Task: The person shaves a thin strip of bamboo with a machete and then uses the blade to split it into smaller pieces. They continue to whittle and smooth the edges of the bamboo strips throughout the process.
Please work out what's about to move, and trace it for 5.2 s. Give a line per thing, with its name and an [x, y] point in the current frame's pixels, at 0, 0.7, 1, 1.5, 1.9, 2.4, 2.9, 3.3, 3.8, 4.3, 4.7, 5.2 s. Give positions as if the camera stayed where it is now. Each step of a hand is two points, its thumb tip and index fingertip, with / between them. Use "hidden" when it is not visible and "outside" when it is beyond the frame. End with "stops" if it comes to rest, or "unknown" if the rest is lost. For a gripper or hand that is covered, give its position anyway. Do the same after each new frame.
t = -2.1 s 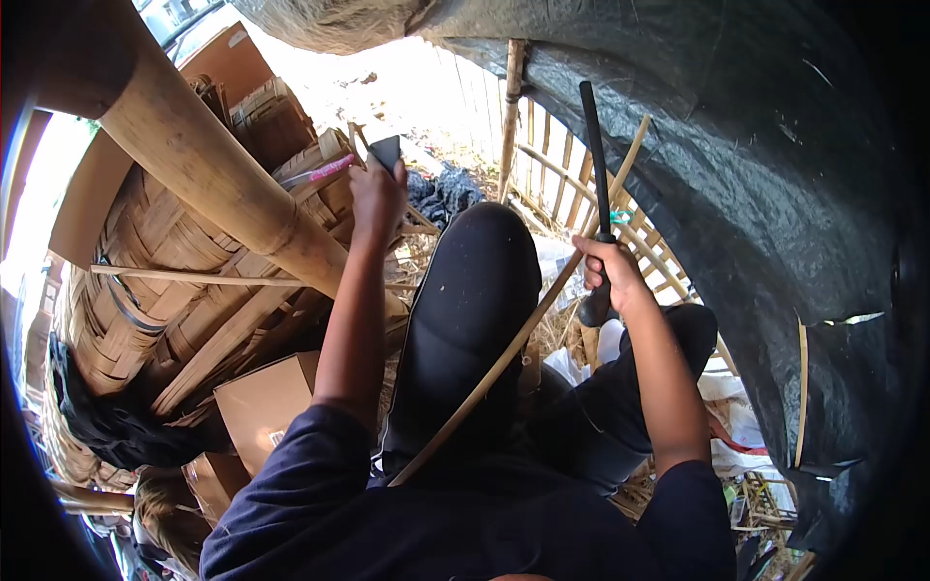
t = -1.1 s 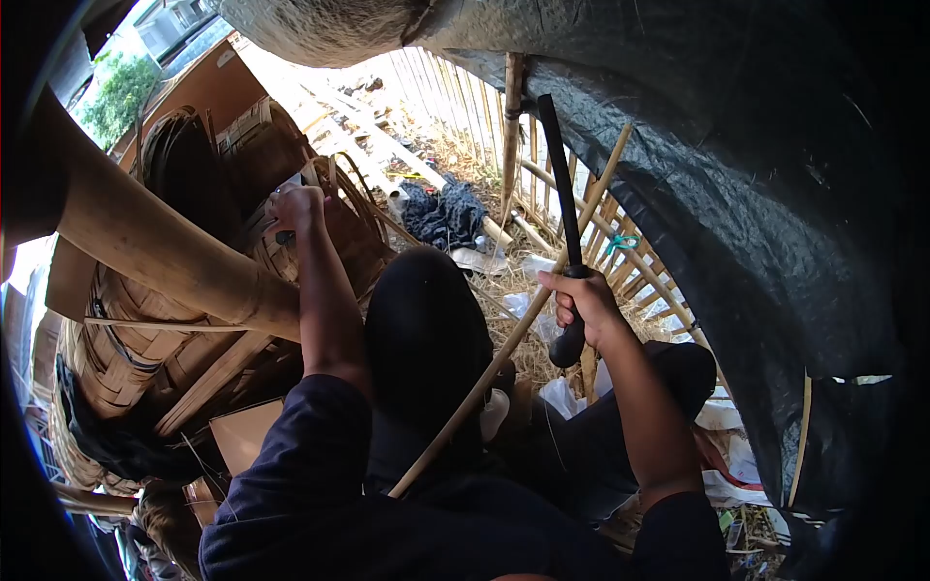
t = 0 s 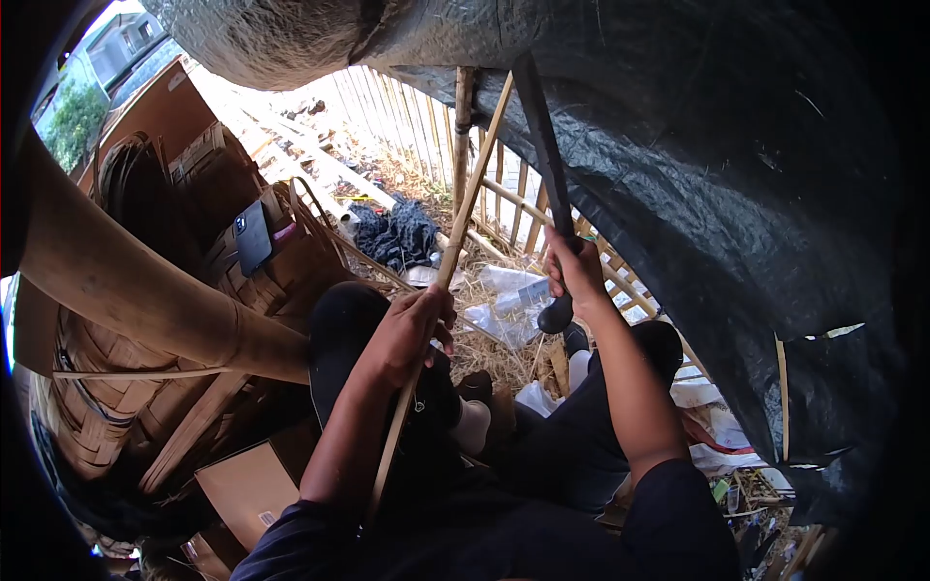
black-handled machete: [557, 193] [430, 289] [430, 272] [413, 273] [425, 276] [420, 251] [433, 237] [447, 235] [429, 268] [463, 212] [469, 202] [469, 197]
thin bamboo strip: [436, 290] [453, 295] [442, 282] [437, 290] [445, 295] [435, 280] [446, 303] [455, 299] [457, 301] [461, 304] [462, 301] [452, 291]
left hand: [439, 283]/[451, 302] [450, 292]/[453, 316] [435, 279]/[440, 298] [432, 279]/[438, 295] [442, 278]/[449, 295] [431, 280]/[435, 286] [444, 286]/[453, 308] [452, 286]/[461, 309] [454, 286]/[462, 309] [460, 290]/[465, 314] [457, 290]/[462, 313] [438, 288]/[441, 313]
right hand: [547, 228]/[554, 257] [505, 270]/[517, 269] [487, 253]/[505, 239] [473, 249]/[486, 241] [477, 248]/[499, 227] [487, 251]/[501, 234] [501, 241]/[512, 235] [512, 233]/[524, 227] [495, 243]/[507, 239] [532, 224]/[542, 222] [540, 215]/[549, 217] [544, 206]/[552, 201]

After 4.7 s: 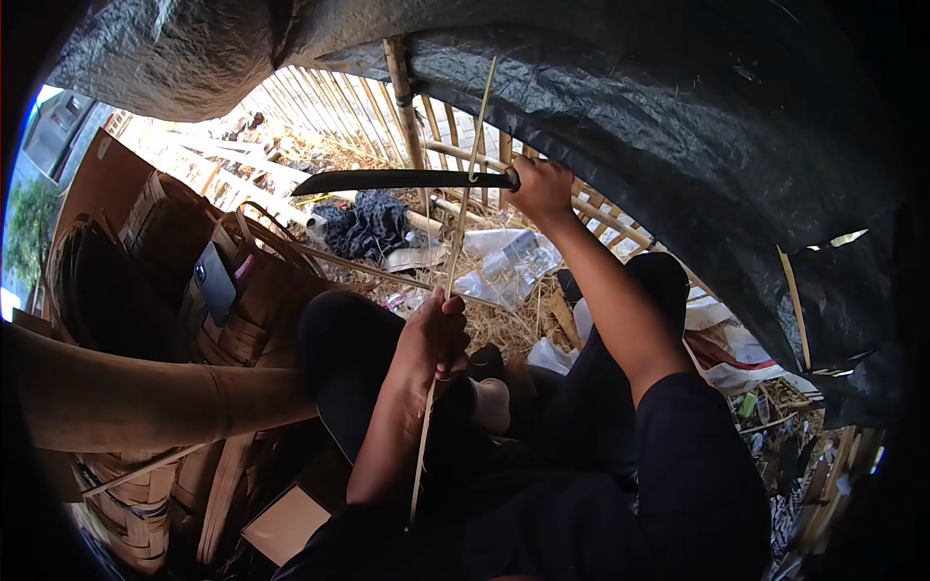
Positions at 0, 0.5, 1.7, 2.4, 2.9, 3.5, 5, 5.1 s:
black-handled machete: [429, 179] [427, 173] [413, 203] [412, 194] [421, 172] [405, 203] [416, 199] [417, 197]
thin bamboo strip: [448, 293] [433, 286] [435, 272] [434, 271] [440, 278] [434, 282] [451, 284] [452, 284]
left hand: [439, 283]/[450, 307] [417, 287]/[428, 314] [435, 230]/[443, 243] [430, 232]/[440, 245] [435, 234]/[448, 250] [434, 240]/[441, 254] [451, 250]/[459, 261] [450, 250]/[458, 261]
right hand: [509, 173]/[519, 173] [511, 163]/[518, 156] [484, 201]/[493, 183] [491, 201]/[497, 188] [487, 210]/[506, 210] [479, 212]/[489, 204] [493, 228]/[500, 215] [494, 228]/[503, 219]

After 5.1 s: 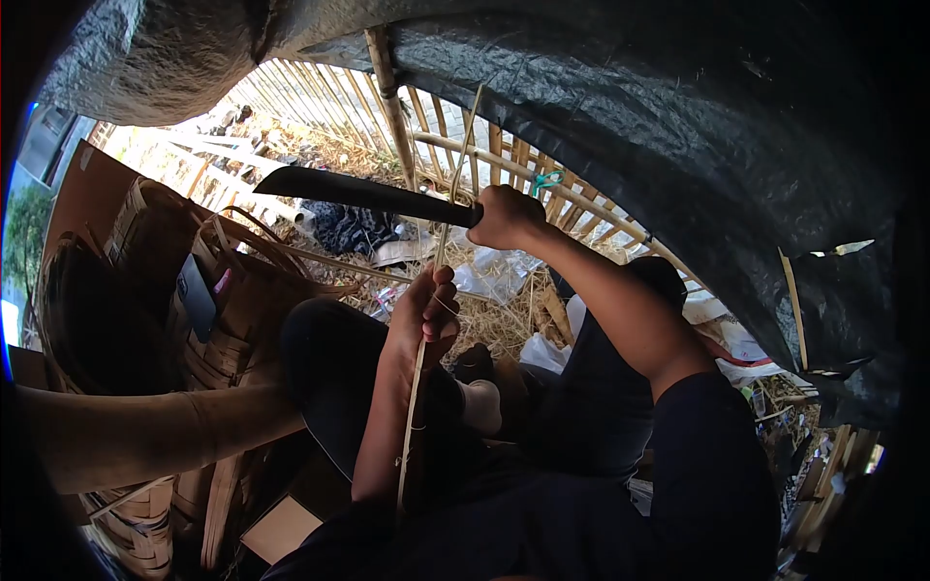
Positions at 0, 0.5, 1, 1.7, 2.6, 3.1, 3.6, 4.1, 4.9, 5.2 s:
black-handled machete: [397, 200] [406, 215] [422, 139] [468, 107] [423, 183] [451, 150] [534, 95] [421, 201] [410, 224] [417, 175]
thin bamboo strip: [433, 298] [430, 293] [433, 292] [446, 291] [434, 298] [444, 300] [454, 306] [432, 283] [427, 288] [422, 293]
left hand: [431, 260]/[438, 273] [428, 258]/[438, 271] [433, 255]/[446, 271] [442, 252]/[456, 272] [433, 259]/[446, 271] [444, 274]/[453, 292] [443, 300]/[454, 321] [418, 277]/[436, 297] [419, 270]/[434, 286] [413, 274]/[427, 294]
right hand: [479, 232]/[489, 221] [497, 249]/[503, 237] [458, 211]/[469, 205] [463, 173]/[479, 180] [491, 205]/[502, 192] [517, 169]/[520, 161] [563, 132]/[574, 129] [511, 220]/[524, 217] [488, 217]/[496, 199] [487, 181]/[496, 174]

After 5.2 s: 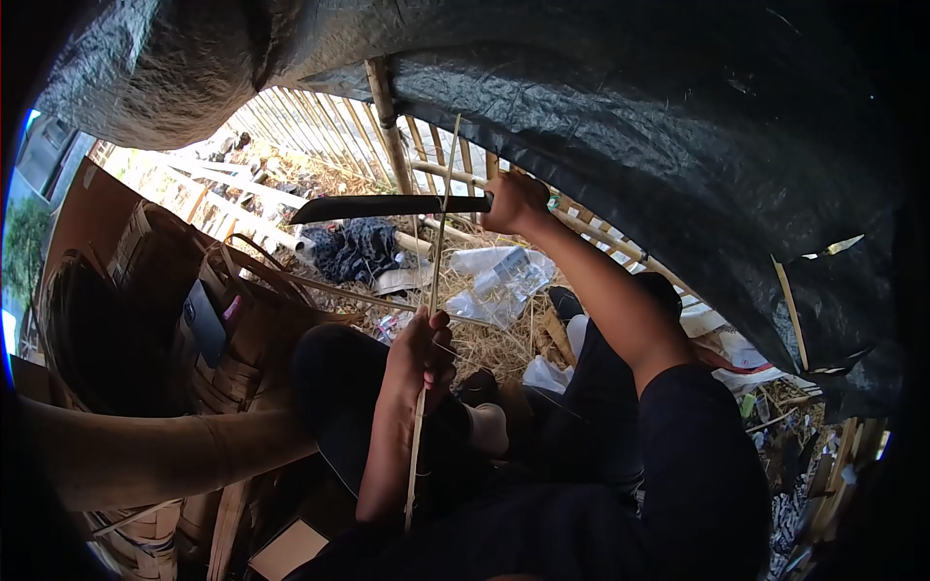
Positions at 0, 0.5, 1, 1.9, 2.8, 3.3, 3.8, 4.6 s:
black-handled machete: [421, 205] [408, 179] [516, 119] [412, 251] [459, 151] [483, 139] [543, 134] [523, 207]
thin bamboo strip: [432, 320] [416, 324] [412, 310] [443, 332] [446, 334] [445, 351] [385, 294] [424, 328]
left hand: [423, 302]/[437, 320] [406, 306]/[423, 322] [400, 307]/[426, 335] [431, 317]/[453, 344] [429, 323]/[454, 351] [430, 344]/[457, 374] [379, 236]/[400, 257] [435, 256]/[452, 271]
right hand: [489, 210]/[497, 203] [480, 184]/[485, 178] [534, 151]/[547, 143] [494, 259]/[500, 249] [513, 174]/[517, 168] [526, 163]/[535, 157] [567, 183]/[578, 186] [503, 273]/[511, 290]

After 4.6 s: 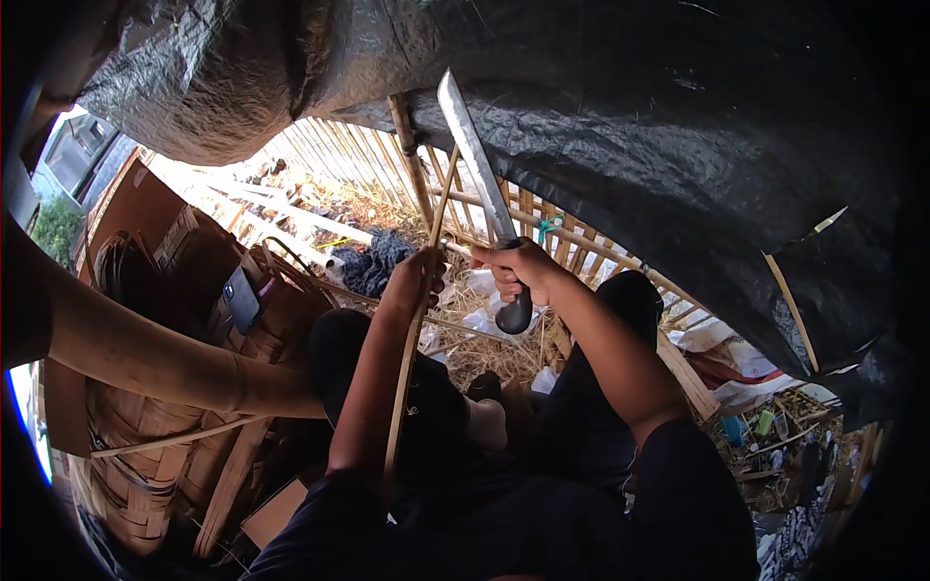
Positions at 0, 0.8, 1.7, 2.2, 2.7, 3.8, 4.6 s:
black-handled machete: [491, 200] [480, 192] [507, 221] [522, 232] [519, 254] [486, 274] [423, 316]
thin bamboo strip: [420, 305] [432, 319] [472, 319] [466, 355] [427, 379] [434, 370] [432, 372]
left hand: [430, 246]/[445, 259] [440, 256]/[459, 263] [479, 320]/[485, 330] [437, 440]/[450, 430] [428, 383]/[441, 378] [438, 346]/[446, 353] [442, 333]/[445, 338]
right hand: [476, 251]/[485, 268] [470, 267]/[483, 262] [485, 252]/[493, 258] [493, 241]/[500, 248] [496, 262]/[502, 274] [470, 283]/[476, 290] [477, 337]/[481, 333]

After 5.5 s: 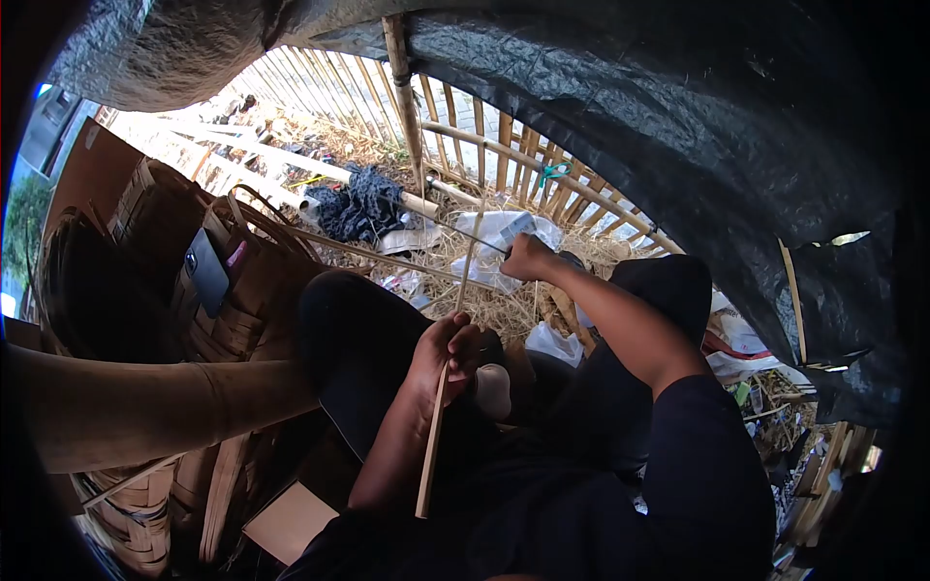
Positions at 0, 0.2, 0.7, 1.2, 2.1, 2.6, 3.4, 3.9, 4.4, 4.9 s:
black-handled machete: [482, 241] [463, 242] [533, 200] [503, 177] [452, 190] [459, 199] [470, 185] [436, 220] [461, 199] [479, 192]
thin bamboo strip: [450, 346] [447, 354] [455, 332] [451, 351] [439, 309] [441, 316] [447, 316] [453, 313] [451, 319] [459, 317]
left hand: [453, 311]/[459, 318] [450, 309]/[457, 317] [453, 315]/[471, 315] [449, 317]/[462, 336] [436, 314]/[446, 343] [439, 316]/[448, 344] [443, 316]/[456, 340] [449, 314]/[459, 338] [441, 316]/[453, 340] [457, 320]/[467, 342]
right hand: [507, 263]/[517, 258] [507, 280]/[515, 277] [537, 222]/[557, 246] [515, 180]/[544, 217] [468, 188]/[501, 222] [478, 201]/[515, 232] [480, 183]/[513, 213] [463, 211]/[505, 244] [482, 195]/[513, 231] [490, 191]/[528, 220]

